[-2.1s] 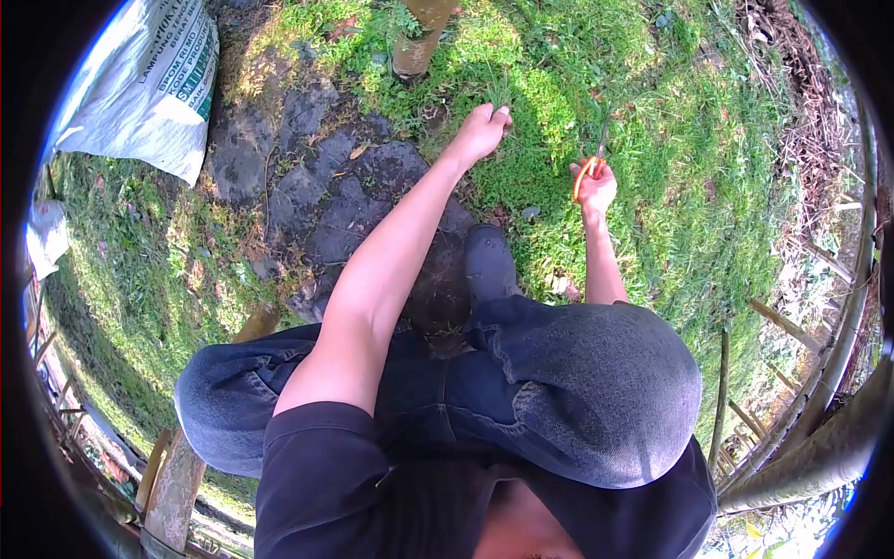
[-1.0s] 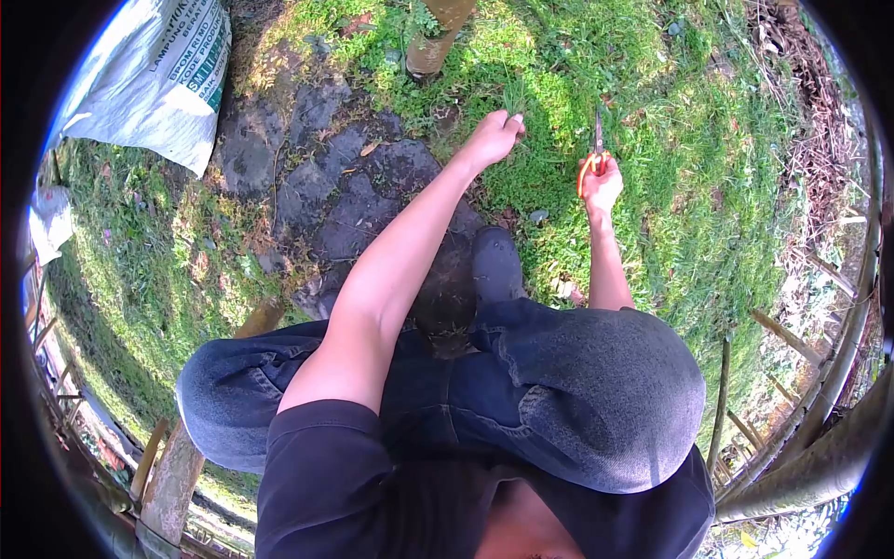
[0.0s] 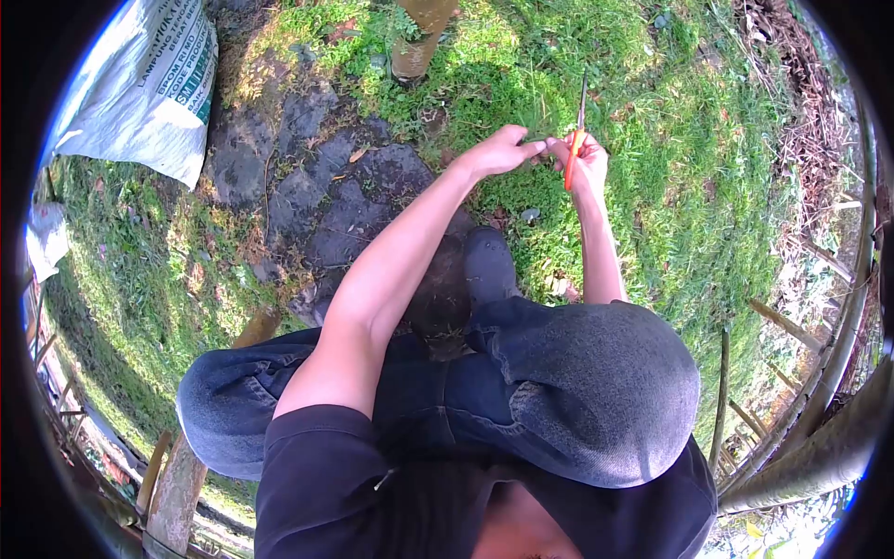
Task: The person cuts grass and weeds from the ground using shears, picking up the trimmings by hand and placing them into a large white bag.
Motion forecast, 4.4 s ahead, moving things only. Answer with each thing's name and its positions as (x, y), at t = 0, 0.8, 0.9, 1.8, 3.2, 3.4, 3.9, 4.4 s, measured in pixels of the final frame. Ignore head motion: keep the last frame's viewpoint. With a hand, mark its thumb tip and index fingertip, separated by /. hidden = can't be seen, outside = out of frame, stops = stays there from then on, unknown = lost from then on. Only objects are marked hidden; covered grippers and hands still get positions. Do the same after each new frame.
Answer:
orange-handled scissors: (578, 133) (632, 177) (633, 175) (627, 162) (614, 206) (621, 210) (604, 234) (586, 223)
handful of grass and weed trimmings: (532, 133) (523, 128) (527, 131) (528, 133) (535, 140) (540, 142) (556, 148) (547, 142)
left hand: (542, 144)/(540, 152) (529, 144)/(528, 150) (533, 146)/(532, 151) (534, 147)/(533, 150) (540, 150)/(536, 154) (544, 152)/(540, 155) (564, 162)/(550, 158) (553, 153)/(546, 155)
right hand: (549, 138)/(563, 141) (617, 168)/(620, 176) (615, 168)/(621, 174) (607, 159)/(612, 165) (597, 205)/(603, 212) (604, 207)/(608, 215) (586, 229)/(591, 235) (567, 227)/(576, 231)

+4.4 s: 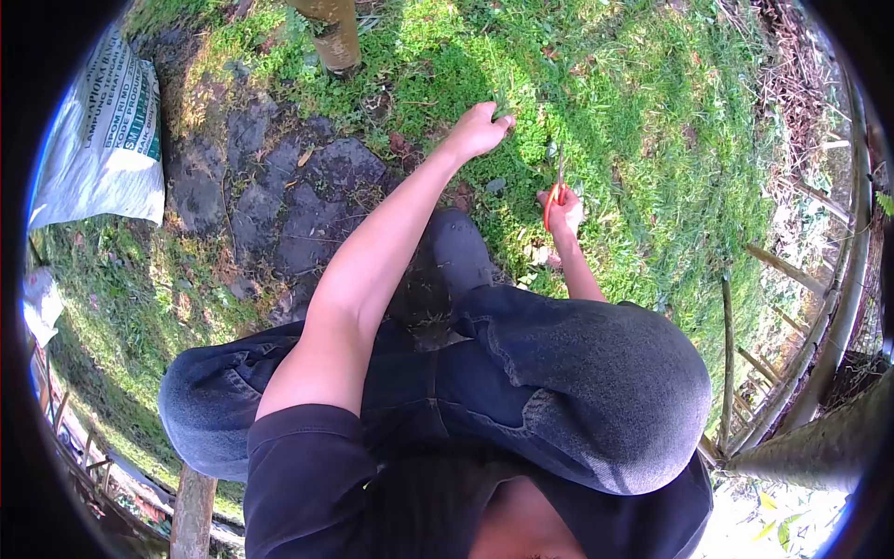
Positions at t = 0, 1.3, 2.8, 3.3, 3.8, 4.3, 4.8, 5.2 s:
orange-handled scissors: (559, 186) (563, 147) (494, 183) (537, 163) (546, 124) (521, 113) (461, 154) (369, 178)
handful of grass and weed trimmings: (500, 108) (506, 131) (475, 102) (477, 100) (493, 117) (466, 104) (409, 111) (294, 152)
left hand: (508, 118)/(501, 122) (518, 144)/(512, 146) (484, 111)/(476, 116) (480, 109)/(474, 111) (501, 124)/(500, 130) (482, 108)/(484, 114) (413, 122)/(416, 130) (290, 151)/(303, 154)
right hand: (538, 192)/(549, 195) (533, 153)/(544, 155) (483, 196)/(498, 193) (508, 171)/(522, 171) (512, 129)/(528, 130) (490, 116)/(501, 120) (442, 160)/(450, 160) (352, 190)/(365, 188)

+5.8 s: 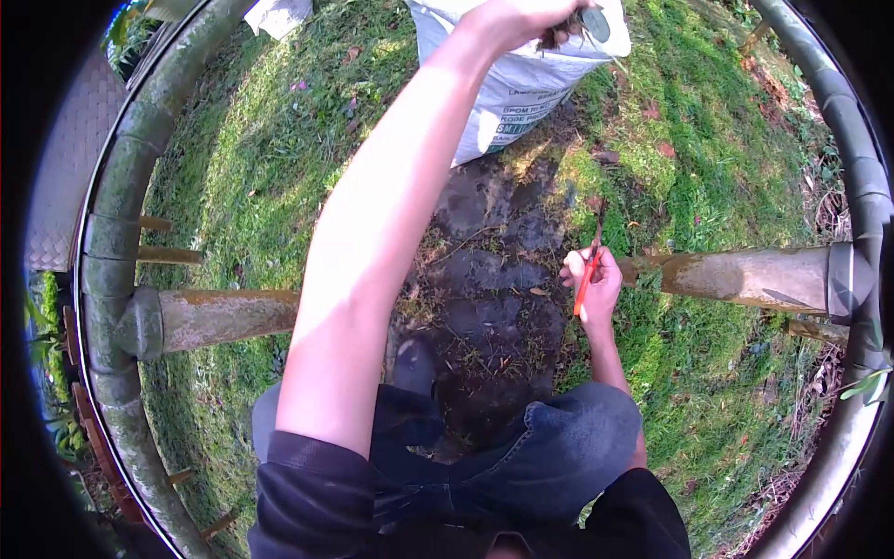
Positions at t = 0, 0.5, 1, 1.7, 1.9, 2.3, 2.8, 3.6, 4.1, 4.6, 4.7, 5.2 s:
orange-handled scissors: (594, 256) (616, 77) (606, 34) (643, 25) (650, 31) (647, 25) (649, 29) (658, 59) (656, 97) (652, 134) (647, 136) (640, 141)
large white sack with green print: (510, 77) (510, 77) (502, 65) (519, 59) (528, 62) (523, 60) (522, 61) (523, 75) (520, 104) (516, 132) (522, 136) (507, 142)
handful of grass and weed trimmings: (580, 25) outside hidden hidden hidden hidden hidden hidden hidden hidden hidden hidden
left hand: (581, 7)/(583, 20) outside outside outside outside outside outside outside unknown
right hand: (572, 255)/(578, 258) (586, 77)/(593, 89) (585, 36)/(597, 45) (620, 21)/(633, 40) (631, 24)/(644, 45) (626, 22)/(635, 39) (624, 26)/(633, 36) (633, 63)/(651, 68) unknown

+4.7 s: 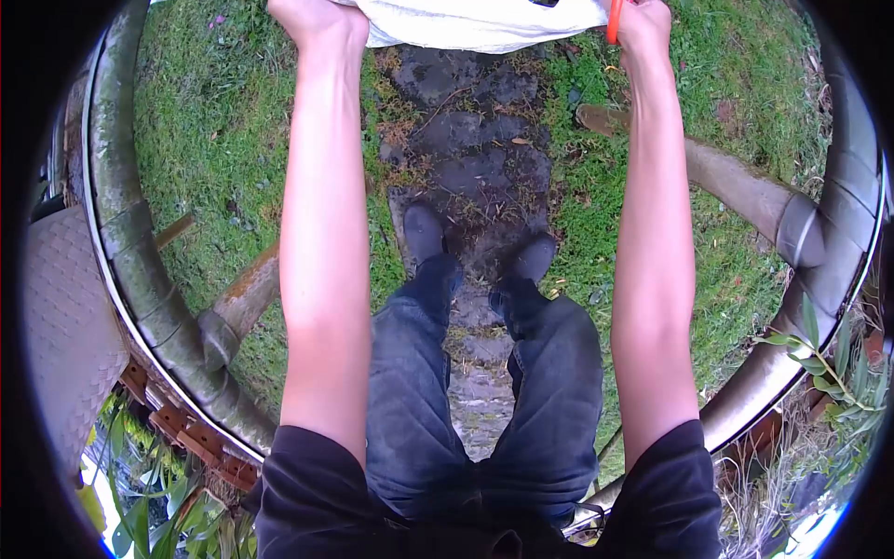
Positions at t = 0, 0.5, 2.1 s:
orange-handled scissors: (615, 17) (607, 21) outside
large white sack with green print: (475, 21) (461, 27) outside
left hand: outside (477, 127)/(470, 106) outside

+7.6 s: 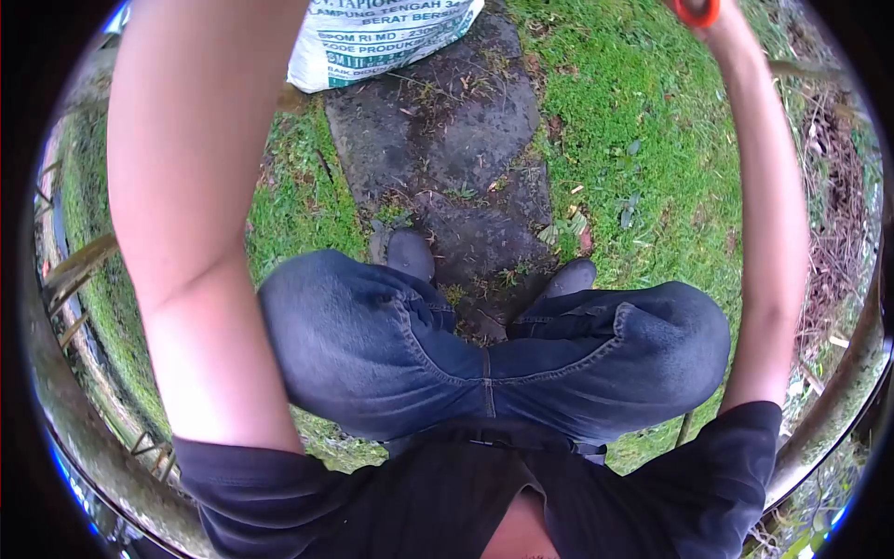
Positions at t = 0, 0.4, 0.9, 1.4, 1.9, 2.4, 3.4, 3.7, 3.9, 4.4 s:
orange-handled scissors: (693, 8) (553, 148) (559, 194) (567, 189) (530, 215) (530, 206) (593, 145) (664, 15) hidden (612, 137)
small weed sprig: (458, 193) (458, 193) (472, 194) (472, 196) (466, 193) (451, 177) outside hidden hidden hidden
left hand: (752, 38)/(717, 22) (460, 186)/(455, 168) (462, 199)/(463, 188) (456, 198)/(459, 193) (450, 198)/(452, 194) (439, 180)/(435, 175) (518, 30)/(520, 18) unknown
right hand: outside (533, 155)/(550, 161) (541, 200)/(555, 205) (549, 198)/(567, 203) (525, 232)/(544, 213) (526, 223)/(548, 210) (580, 165)/(609, 157) (637, 40)/(683, 40) outside (603, 151)/(615, 155)

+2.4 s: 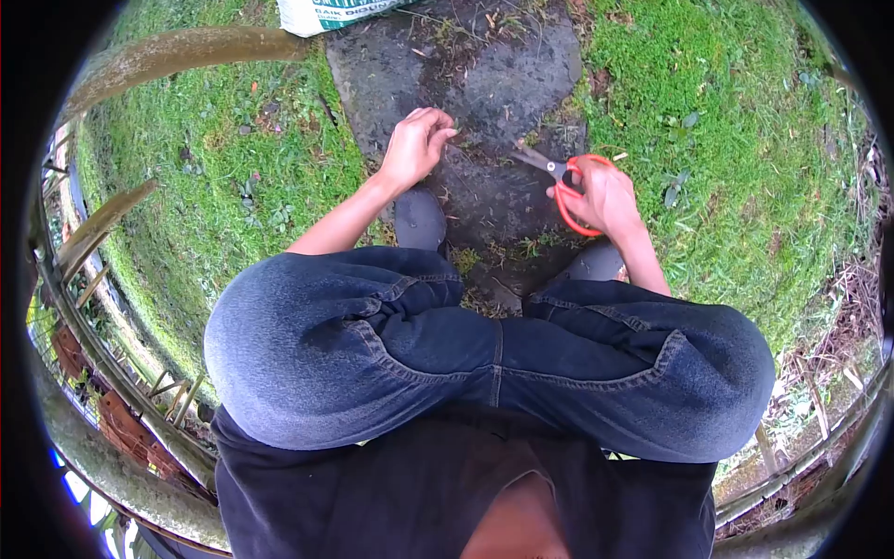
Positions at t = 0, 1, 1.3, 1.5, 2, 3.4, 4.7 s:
orange-handled scissors: (562, 173) (649, 116) hidden hidden (675, 111) (659, 265) (661, 224)
left hand: (454, 133)/(450, 127) outside unknown
right hand: (555, 193)/(583, 181) (629, 140)/(668, 135) unknown

